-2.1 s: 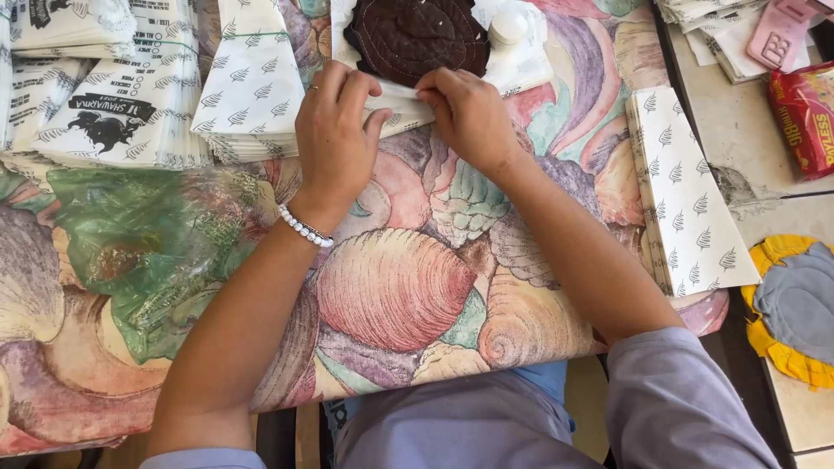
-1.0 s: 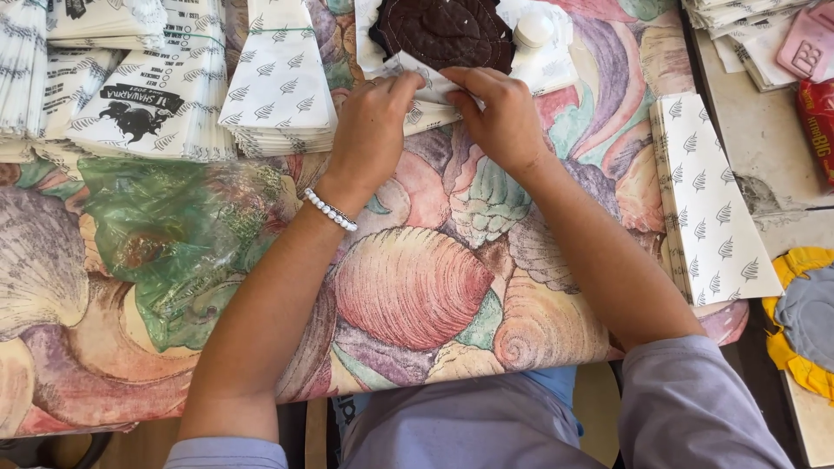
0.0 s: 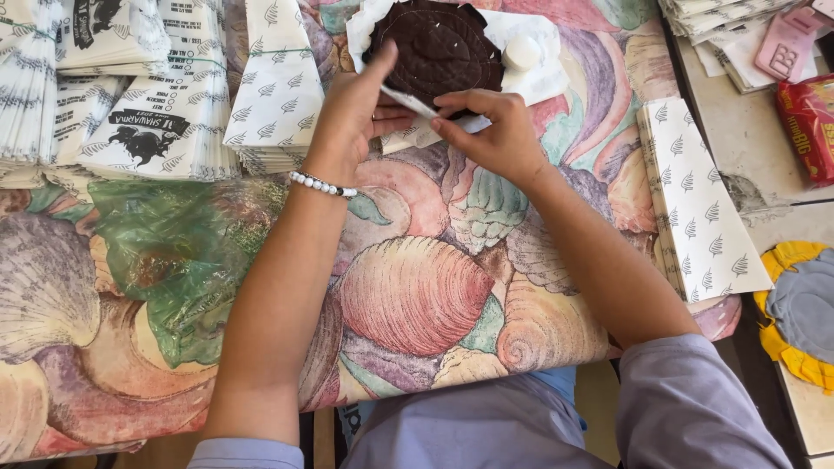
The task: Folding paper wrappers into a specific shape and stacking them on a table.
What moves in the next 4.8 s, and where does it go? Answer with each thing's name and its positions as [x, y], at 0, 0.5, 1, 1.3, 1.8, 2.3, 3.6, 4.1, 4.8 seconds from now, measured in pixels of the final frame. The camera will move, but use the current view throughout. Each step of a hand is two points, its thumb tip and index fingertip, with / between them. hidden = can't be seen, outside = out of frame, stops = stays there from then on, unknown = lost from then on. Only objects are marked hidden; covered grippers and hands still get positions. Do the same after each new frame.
white printed paper wrapper: [414, 102] [397, 105] [356, 146] [426, 161] [450, 166] [468, 179] [457, 221] [494, 281] [488, 243]
left hand: [399, 49]/[409, 85] [367, 82]/[347, 94] [263, 191]/[268, 168] [346, 203]/[331, 163] [389, 200]/[368, 185] [372, 201]/[381, 193] [384, 243]/[387, 205] [415, 221]/[421, 208] [419, 217]/[423, 216]
right hand: [433, 124]/[433, 103] [430, 73]/[427, 42] [482, 107]/[492, 20] [532, 170]/[552, 127] [553, 194]/[586, 138] [549, 188]/[587, 137] [506, 160]/[505, 155] [482, 221]/[479, 215] [535, 224]/[575, 159]

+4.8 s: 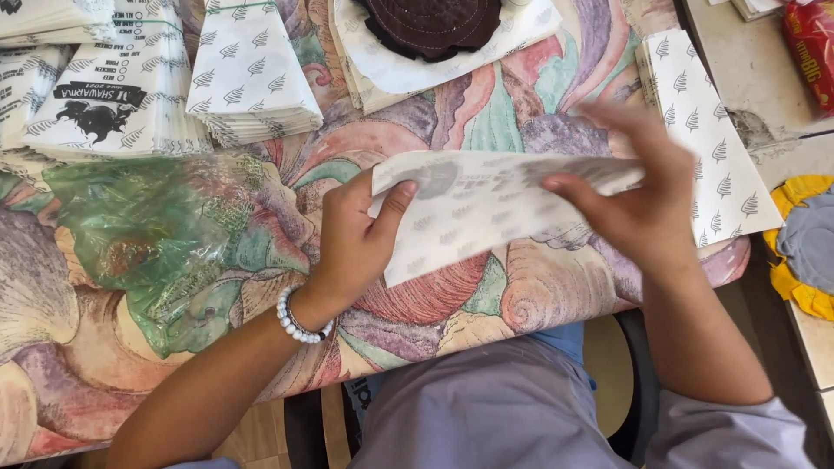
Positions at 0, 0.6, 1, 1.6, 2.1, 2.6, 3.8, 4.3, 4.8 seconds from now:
white printed paper wrapper: [489, 202] [469, 162] [487, 157] [486, 159] [461, 160] [444, 148] [455, 111] [435, 117] [495, 246]
left hand: [413, 179]/[417, 179] [385, 167]/[388, 151] [376, 174]/[388, 169] [379, 171]/[385, 161] [370, 167]/[378, 164] [360, 168]/[367, 157] [348, 146]/[351, 122] [350, 152]/[357, 142] [384, 263]/[358, 211]
right hand: [538, 177]/[578, 101] [551, 159]/[575, 125] [543, 161]/[564, 140] [541, 159]/[559, 134] [522, 134]/[534, 100] [508, 106]/[508, 91] [527, 123]/[537, 89] [473, 67]/[477, 57] [477, 169]/[473, 169]

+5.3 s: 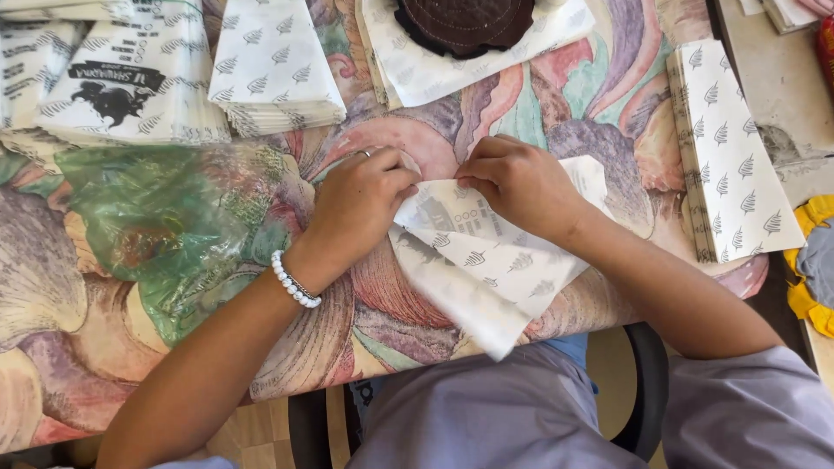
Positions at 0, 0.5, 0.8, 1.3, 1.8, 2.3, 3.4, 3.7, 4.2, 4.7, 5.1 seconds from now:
left hand: [411, 187]/[412, 186] [405, 187]/[407, 192] [391, 187]/[400, 194] [403, 199]/[396, 203] [382, 208]/[377, 208] [413, 222]/[435, 188] [418, 223]/[438, 180] [424, 228]/[437, 184] [423, 229]/[445, 184] [426, 226]/[444, 185] [441, 225]/[453, 181]
right hand: [462, 179]/[461, 174] [468, 179]/[469, 179] [481, 177]/[471, 185] [476, 191]/[453, 192] [474, 195]/[444, 193] [483, 190]/[436, 187] [599, 152]/[542, 165] [594, 162]/[538, 167] [630, 173]/[557, 156] [593, 165]/[551, 174] [586, 164]/[547, 170]

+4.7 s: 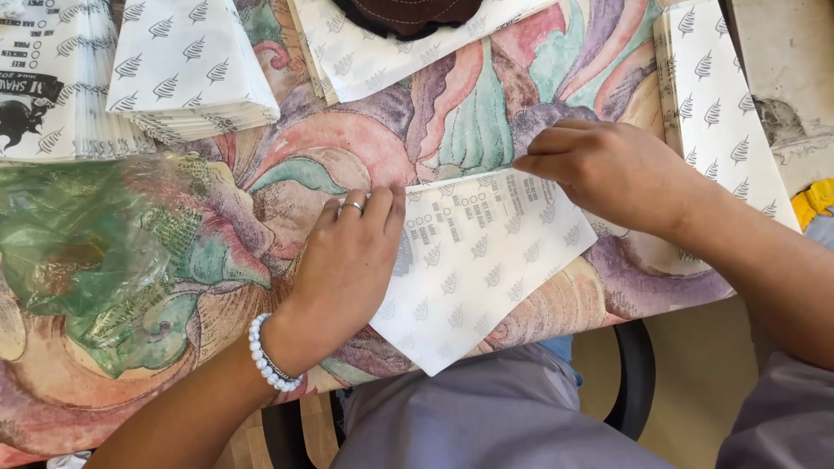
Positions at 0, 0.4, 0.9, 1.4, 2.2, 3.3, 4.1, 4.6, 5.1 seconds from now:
left hand: [377, 232]/[396, 186] [392, 231]/[404, 182] [394, 232]/[415, 179] [397, 238]/[411, 187] [406, 233]/[423, 182] [425, 265]/[391, 192] [435, 261]/[406, 190] stops
right hand: [562, 156]/[515, 168] [556, 155]/[513, 162] [546, 172]/[497, 172] [550, 170]/[472, 171] [520, 177]/[487, 163] [531, 189]/[514, 180] [514, 194]/[496, 183] [555, 185]/[539, 173] [494, 196]/[482, 196]

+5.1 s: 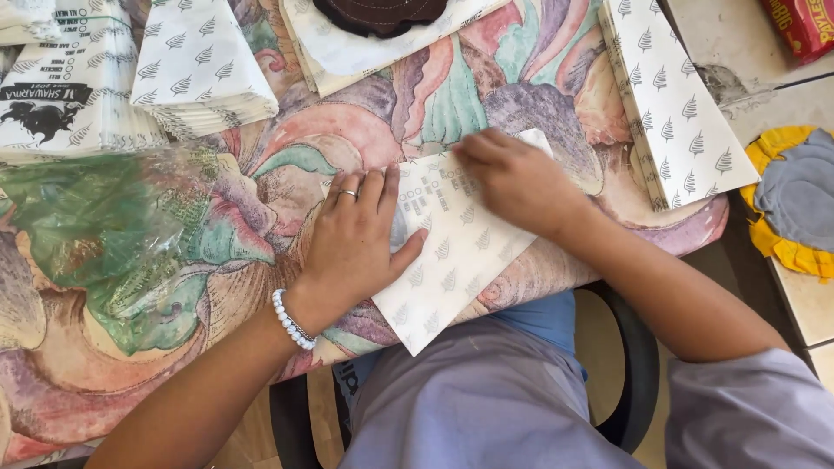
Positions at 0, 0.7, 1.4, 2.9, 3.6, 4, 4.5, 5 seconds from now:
white printed paper wrapper: [446, 232] [486, 171] [444, 87] [476, 193] [467, 189] [459, 190] stops
left hand: [424, 234]/[393, 169] [458, 157]/[436, 153] [388, 163]/[392, 133] [359, 253]/[371, 243] [370, 253]/[370, 250] [367, 253]/[368, 250] [358, 253]/[366, 247] [360, 255]/[373, 244]
right hand: [474, 166]/[464, 171] [578, 138]/[620, 29] [503, 126]/[507, 89] [414, 270]/[404, 255] [427, 232]/[416, 228] [433, 232]/[434, 229] [429, 233]/[433, 232] [430, 240]/[433, 241]

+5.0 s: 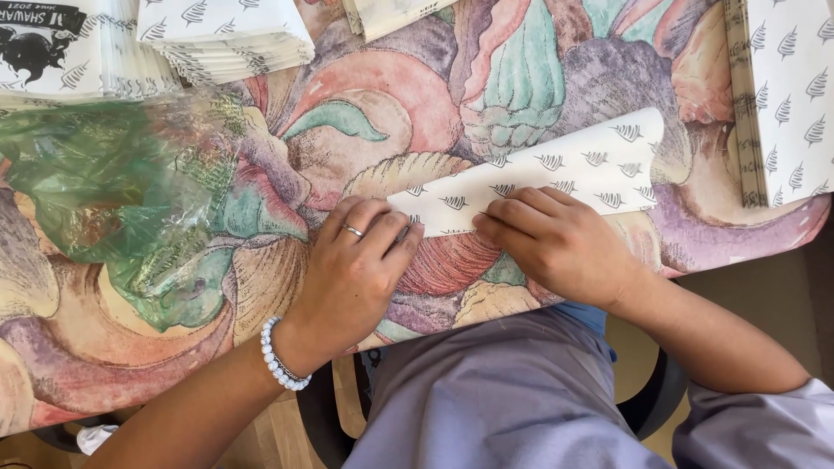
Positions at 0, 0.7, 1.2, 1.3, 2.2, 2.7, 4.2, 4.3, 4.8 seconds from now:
white printed paper wrapper: [532, 180] [533, 184] [533, 186] [534, 184] [534, 180] [526, 185] [541, 176] [543, 175] [540, 161]
left hand: [406, 241]/[420, 227] [425, 248]/[435, 235] [421, 253]/[439, 239] [423, 253]/[438, 240] [406, 243]/[425, 249] [414, 248]/[442, 228] [455, 225]/[477, 219] [457, 222]/[478, 219] [455, 221]/[487, 201]
right hand: [490, 229]/[490, 229] [527, 226]/[518, 230] [573, 220]/[554, 214] [596, 219]/[573, 212] [567, 232]/[548, 217] [533, 222]/[516, 201] [606, 223]/[591, 213] [604, 223]/[591, 214] [505, 213]/[499, 152]

